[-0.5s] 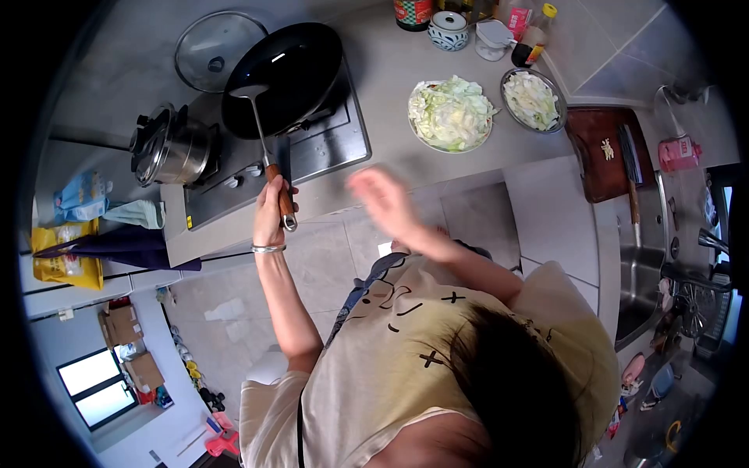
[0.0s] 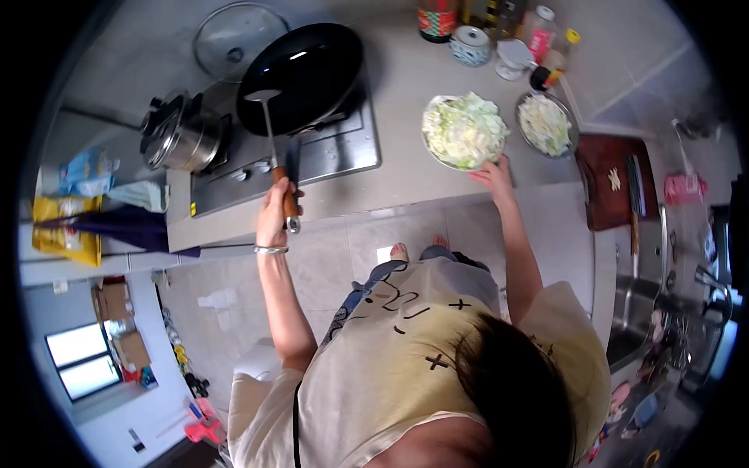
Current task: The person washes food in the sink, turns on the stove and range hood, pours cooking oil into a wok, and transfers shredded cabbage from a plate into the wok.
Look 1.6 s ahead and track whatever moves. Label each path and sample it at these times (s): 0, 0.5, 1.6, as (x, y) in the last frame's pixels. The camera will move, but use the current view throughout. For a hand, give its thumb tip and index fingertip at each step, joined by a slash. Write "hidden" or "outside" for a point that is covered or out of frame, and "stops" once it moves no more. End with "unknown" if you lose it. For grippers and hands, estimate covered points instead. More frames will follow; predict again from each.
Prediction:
large plate of shredded cabbage: (465, 132) (456, 128) (344, 34)
right hand: (485, 163)/(490, 154) (479, 156)/(478, 149) (395, 15)/(397, 24)

